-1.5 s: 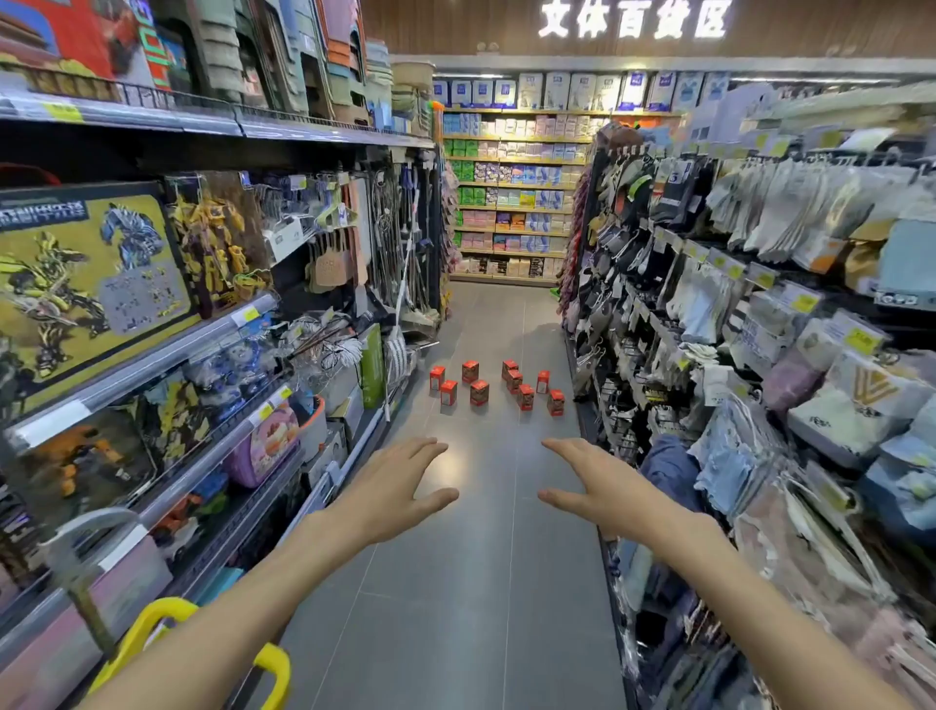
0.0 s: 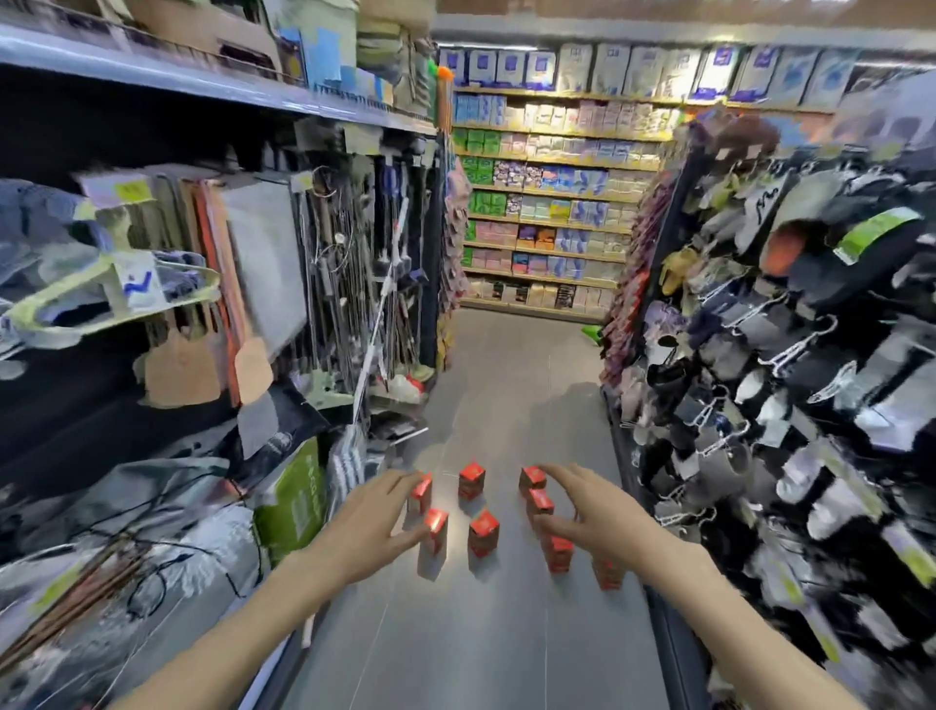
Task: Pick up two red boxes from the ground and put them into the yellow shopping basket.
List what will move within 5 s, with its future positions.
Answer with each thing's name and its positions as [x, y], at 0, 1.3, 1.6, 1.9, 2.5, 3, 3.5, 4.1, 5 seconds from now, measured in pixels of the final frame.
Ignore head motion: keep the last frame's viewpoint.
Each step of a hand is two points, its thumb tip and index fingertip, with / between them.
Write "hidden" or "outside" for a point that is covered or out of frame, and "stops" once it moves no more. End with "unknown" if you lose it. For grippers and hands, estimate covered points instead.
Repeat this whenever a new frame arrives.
red box: [434, 530] [434, 530] [434, 530] [434, 530] [429, 522] [432, 526] [431, 520] [432, 451] [371, 315]
red box: [484, 533] [484, 533] [484, 533] [484, 533] [481, 534] [485, 545] [483, 548] [478, 458] [403, 296]
left hand: [438, 524]/[427, 472] [454, 404]/[446, 400] [449, 477]/[438, 469] [446, 527]/[427, 511] [434, 518]/[427, 499] [438, 521]/[429, 505] [436, 517]/[430, 499] [438, 446]/[429, 430] [388, 302]/[354, 287]
right hand: [533, 516]/[535, 460] [487, 393]/[488, 381] [475, 448]/[475, 435] [470, 486]/[469, 474] [476, 514]/[473, 502] [481, 528]/[474, 515] [479, 530]/[477, 516] [470, 441]/[474, 429] [412, 281]/[396, 268]

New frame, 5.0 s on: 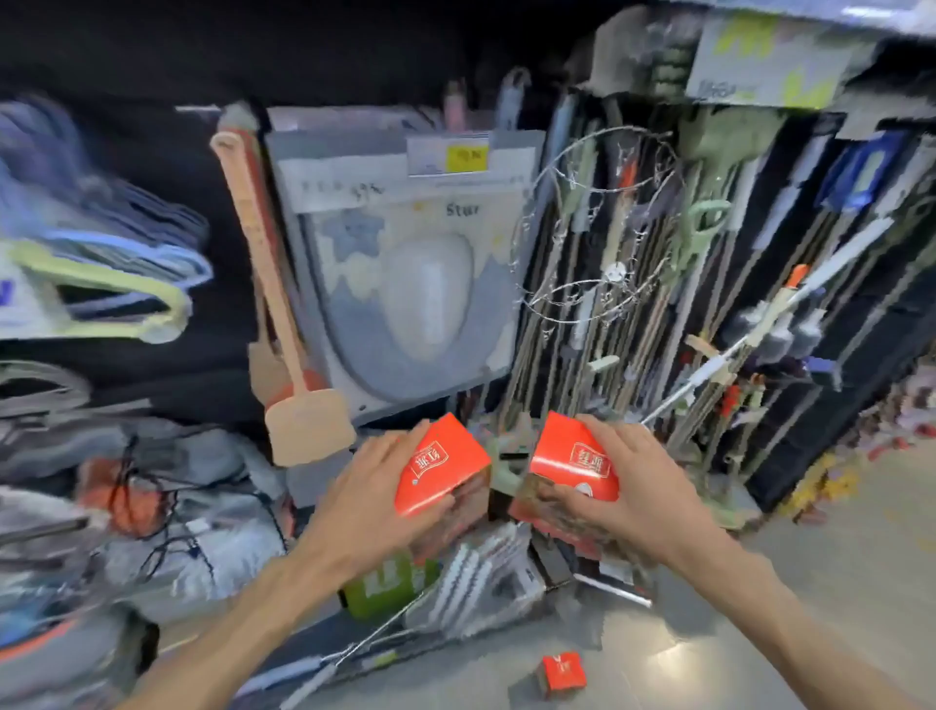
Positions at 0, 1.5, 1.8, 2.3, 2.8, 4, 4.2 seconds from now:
red box: [443, 483] hidden hidden hidden hidden outside outside
red box: [567, 480] hidden hidden hidden hidden outside outside

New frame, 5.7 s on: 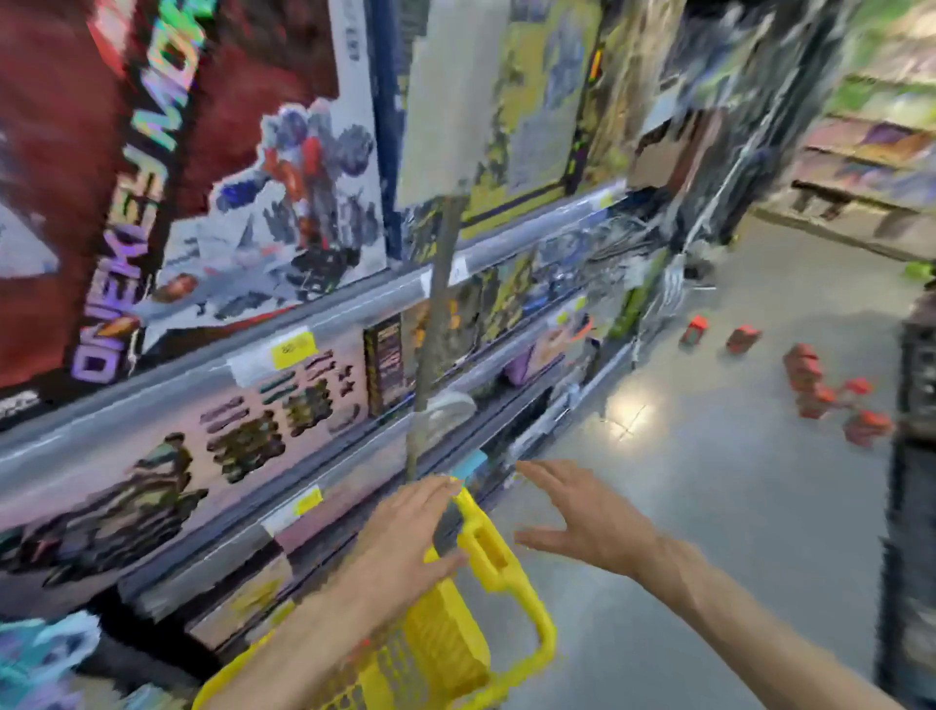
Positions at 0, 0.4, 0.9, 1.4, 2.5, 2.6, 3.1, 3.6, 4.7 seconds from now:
left hand: [472, 554]/[462, 484] [829, 431]/[800, 371] outside outside [852, 174]/[841, 160] [841, 179]/[831, 165] [784, 223]/[765, 223] [713, 314]/[696, 308] [711, 319]/[697, 314]
right hand: [516, 533]/[519, 462] [907, 437]/[919, 374] outside outside [906, 167]/[906, 152] [894, 170]/[893, 157] [823, 213]/[818, 207] [758, 286]/[752, 281] [738, 330]/[730, 323]

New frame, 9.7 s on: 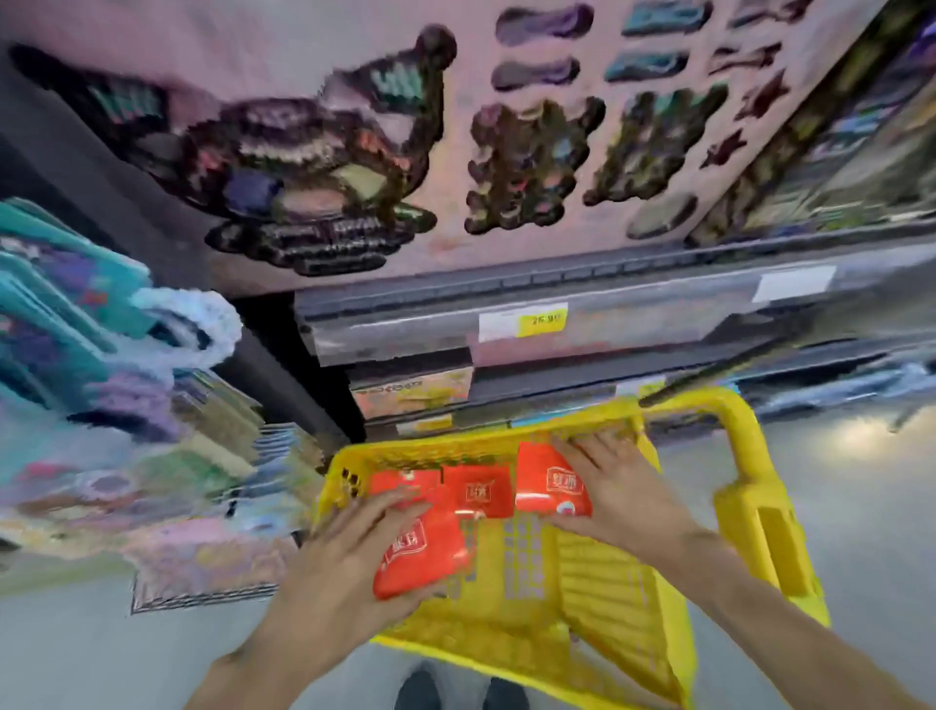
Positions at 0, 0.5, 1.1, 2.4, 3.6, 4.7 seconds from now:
red box: [553, 480] [530, 476] [524, 481] hidden hidden hidden
left hand: [437, 592]/[427, 505] [430, 592]/[428, 518] [409, 601]/[427, 528] outside unknown
right hand: [544, 521]/[565, 452] [520, 512]/[533, 444] [521, 513]/[524, 455] outside unknown

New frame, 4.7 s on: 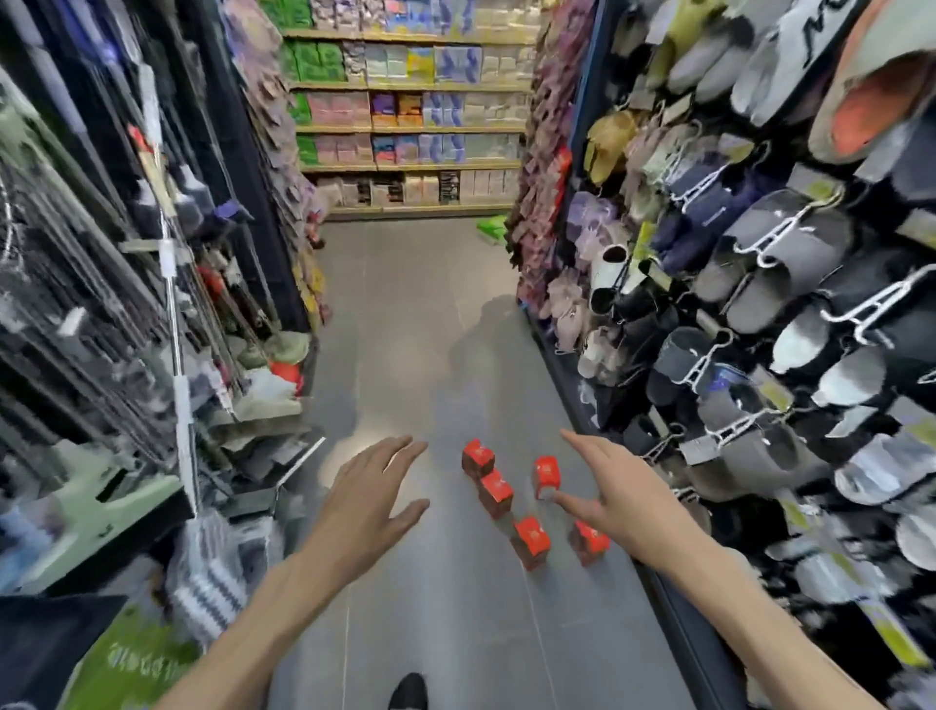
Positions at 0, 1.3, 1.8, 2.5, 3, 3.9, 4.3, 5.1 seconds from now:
red box: [478, 458] [478, 458] [475, 447] [457, 461] [498, 405] [899, 535] hidden hidden
red box: [496, 493] [496, 493] [496, 493] [495, 488] [549, 433] outside hidden hidden
left hand: [426, 503]/[422, 448] [470, 460]/[482, 437] [472, 457]/[478, 436] [460, 469]/[458, 450] [500, 411]/[502, 393] [897, 551]/outside unknown
right hand: [552, 494]/[567, 430] [500, 460]/[510, 452] [504, 466]/[516, 458] [484, 488]/[503, 475] [534, 426]/[557, 414] outside unknown

